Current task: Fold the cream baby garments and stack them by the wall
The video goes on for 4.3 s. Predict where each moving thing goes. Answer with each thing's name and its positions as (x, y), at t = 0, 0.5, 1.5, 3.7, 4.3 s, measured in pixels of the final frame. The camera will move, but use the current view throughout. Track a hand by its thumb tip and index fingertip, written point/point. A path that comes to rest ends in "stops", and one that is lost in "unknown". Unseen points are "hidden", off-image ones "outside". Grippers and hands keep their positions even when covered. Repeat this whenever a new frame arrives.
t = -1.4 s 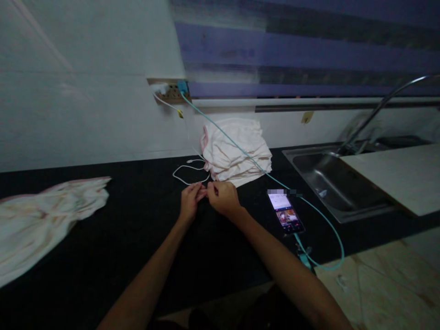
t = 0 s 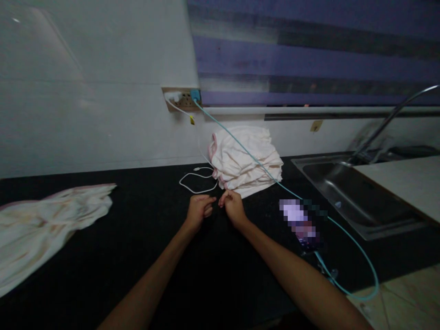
cream baby shirt with pink trim: (45, 227) (45, 227) (45, 227) (181, 259) (173, 247)
left hand: (220, 198)/(205, 206) (213, 190)/(210, 205) (212, 190)/(209, 197) (251, 224)/(248, 211) (221, 213)/(219, 200)
right hand: (225, 200)/(223, 202) (224, 201)/(221, 206) (227, 187)/(233, 197) (232, 185)/(231, 195) (218, 204)/(219, 199)

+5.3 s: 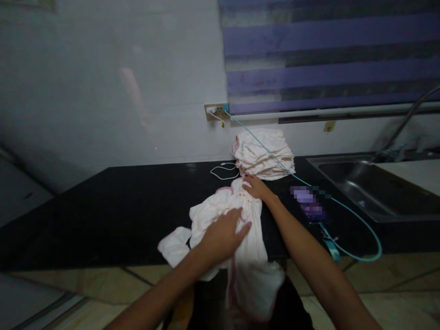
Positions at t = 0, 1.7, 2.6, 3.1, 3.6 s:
cream baby shirt with pink trim: (230, 234) (209, 241) (217, 243) (213, 247) (211, 246)
right hand: (244, 186)/(242, 182) (244, 220)/(242, 205) (232, 211)/(230, 196) (261, 183)/(258, 183) (262, 181)/(260, 177)

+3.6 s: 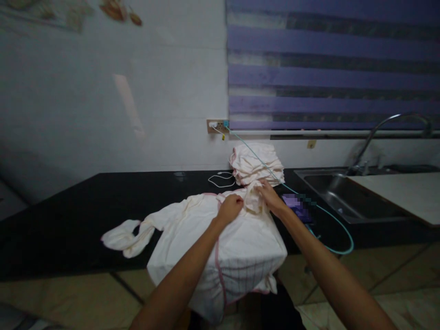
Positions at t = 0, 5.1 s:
left hand: (237, 201)/(240, 203) (266, 200)/(255, 191)

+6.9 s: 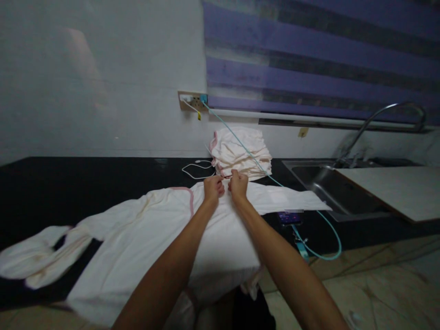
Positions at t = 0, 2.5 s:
cream baby shirt with pink trim: (182, 238) (184, 249)
left hand: (223, 178)/(218, 185) (18, 211)/(34, 205)
right hand: (234, 170)/(235, 181) (215, 196)/(221, 188)

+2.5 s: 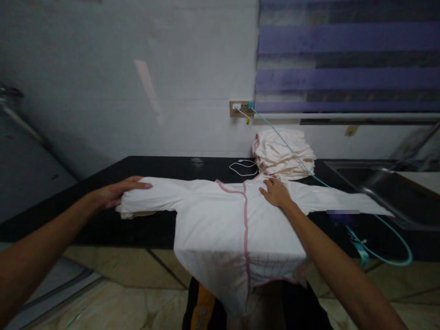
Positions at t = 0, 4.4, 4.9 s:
left hand: (151, 187)/(152, 185) (236, 156)/(229, 158) (260, 170)/(256, 167)

